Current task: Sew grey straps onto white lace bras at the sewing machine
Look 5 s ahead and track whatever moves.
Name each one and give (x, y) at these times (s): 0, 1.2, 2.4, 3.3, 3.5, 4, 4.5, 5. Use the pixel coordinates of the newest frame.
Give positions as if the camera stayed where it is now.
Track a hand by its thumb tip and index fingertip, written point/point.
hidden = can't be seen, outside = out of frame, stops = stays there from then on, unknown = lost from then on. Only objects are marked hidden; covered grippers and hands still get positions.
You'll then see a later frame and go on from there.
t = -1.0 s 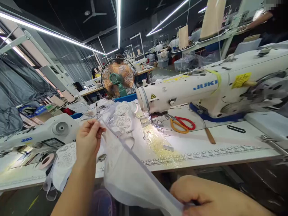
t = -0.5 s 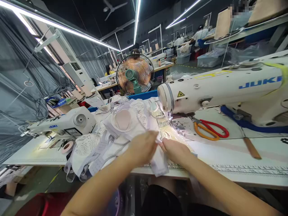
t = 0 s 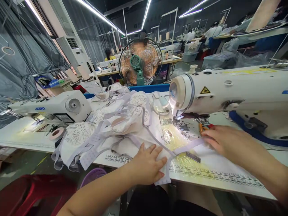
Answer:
white lace bra with grey strap: (133, 133) (131, 142) stops
small flat metal blade: (193, 157) (173, 155) (176, 156) (174, 156) (173, 153) (175, 155) (171, 153) (173, 154)
left hand: (165, 175)/(167, 159) (174, 186)/(173, 158) (175, 185)/(173, 158) stops

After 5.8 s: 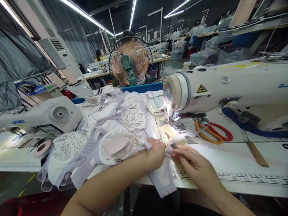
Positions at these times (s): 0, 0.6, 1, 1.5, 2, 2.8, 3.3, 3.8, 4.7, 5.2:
white lace bra with grey strap: (126, 147) (127, 142) stops
small flat metal blade: (174, 147) (173, 146) (177, 151) (171, 151) (172, 146) (173, 153) (173, 153) (171, 151) (169, 149) (176, 149)
left hand: (165, 156)/(163, 153) (169, 154)/(171, 153) (167, 150)/(166, 150) (166, 150)/(164, 151) (171, 154)/(169, 154) (169, 153)/(169, 154) (169, 153)/(169, 154) (169, 153)/(171, 155) (168, 151)/(170, 154) (168, 150)/(170, 151)
right hand: (178, 154)/(171, 154) (177, 155)/(168, 150) (180, 154)/(176, 146) (175, 157)/(170, 150) (178, 153)/(172, 148) (181, 162)/(172, 153) (180, 164)/(172, 157) (177, 158)/(172, 157) (179, 155)/(173, 158) (183, 153)/(181, 160)

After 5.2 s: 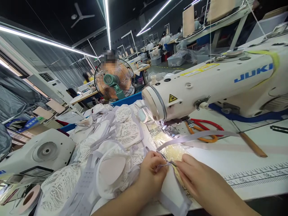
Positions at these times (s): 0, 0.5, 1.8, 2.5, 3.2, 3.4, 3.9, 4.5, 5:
small flat metal blade: (173, 163) (170, 166) (165, 161) (167, 162) (165, 161) (167, 162) (168, 159) (165, 160) (163, 159)
left hand: (166, 167)/(168, 168) (167, 167)/(168, 169) (166, 164)/(160, 168) (167, 163)/(164, 167) (166, 163)/(160, 166) (165, 163)/(160, 167) (160, 159)/(156, 162) (164, 162)/(160, 165) (161, 164)/(159, 169)
right hand: (181, 167)/(182, 177) (179, 169)/(176, 177) (179, 170)/(168, 168) (177, 169)/(172, 170) (174, 167)/(170, 170) (176, 169)/(169, 170) (177, 166)/(173, 169) (171, 168)/(169, 167) (173, 168)/(167, 167)

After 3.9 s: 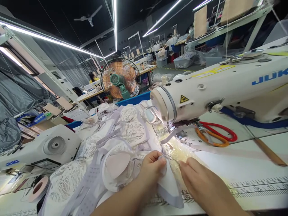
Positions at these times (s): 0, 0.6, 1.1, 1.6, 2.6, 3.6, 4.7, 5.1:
small flat metal blade: (176, 161) (173, 162) (171, 161) (169, 161) (170, 155) (175, 153) (163, 153) (168, 157)
left hand: (168, 160)/(163, 164) (172, 164)/(167, 167) (169, 166)/(167, 171) (169, 166)/(169, 171) (167, 161)/(170, 165) (169, 157)/(165, 159) (164, 156)/(161, 160) (163, 156)/(161, 160)
right hand: (186, 169)/(181, 172) (180, 170)/(177, 169) (181, 171)/(175, 169) (180, 168)/(172, 169) (173, 157)/(179, 169) (178, 157)/(181, 165) (171, 160)/(167, 161) (174, 162)/(172, 163)

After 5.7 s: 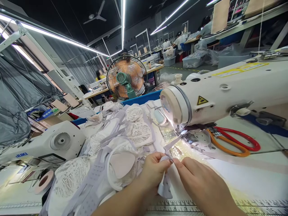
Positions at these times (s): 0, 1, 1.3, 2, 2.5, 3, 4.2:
small flat metal blade: (171, 160) (173, 158) (178, 159) (191, 162) (177, 165) (177, 162) hidden
left hand: (172, 162)/(169, 164) (176, 166)/(174, 168) (179, 168)/(176, 170) (174, 167)/(178, 172) (175, 170)/(175, 174) (174, 172)/(173, 178) (176, 172)/(176, 176)
right hand: (186, 168)/(176, 162) (178, 161)/(175, 165) (178, 160)/(181, 169) (189, 166)/(183, 160) (188, 172)/(188, 181) (182, 166)/(186, 174) (183, 163)/(187, 175)

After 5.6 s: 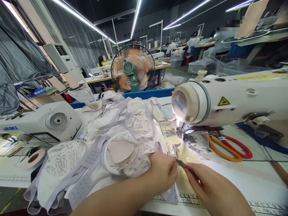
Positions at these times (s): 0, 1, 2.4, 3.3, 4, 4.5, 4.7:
small flat metal blade: (181, 163) (176, 160) (177, 160) hidden hidden hidden (197, 167)
left hand: (174, 166)/(172, 172) (173, 165)/(172, 171) (171, 160)/(172, 167) (172, 162)/(178, 164) (175, 165)/(173, 170) stops
right hand: (187, 169)/(184, 171) (179, 164)/(183, 174) (180, 165)/(181, 175) (184, 160)/(187, 171) (181, 162)/(181, 172) (184, 165)/(184, 173) (194, 172)/(189, 159)

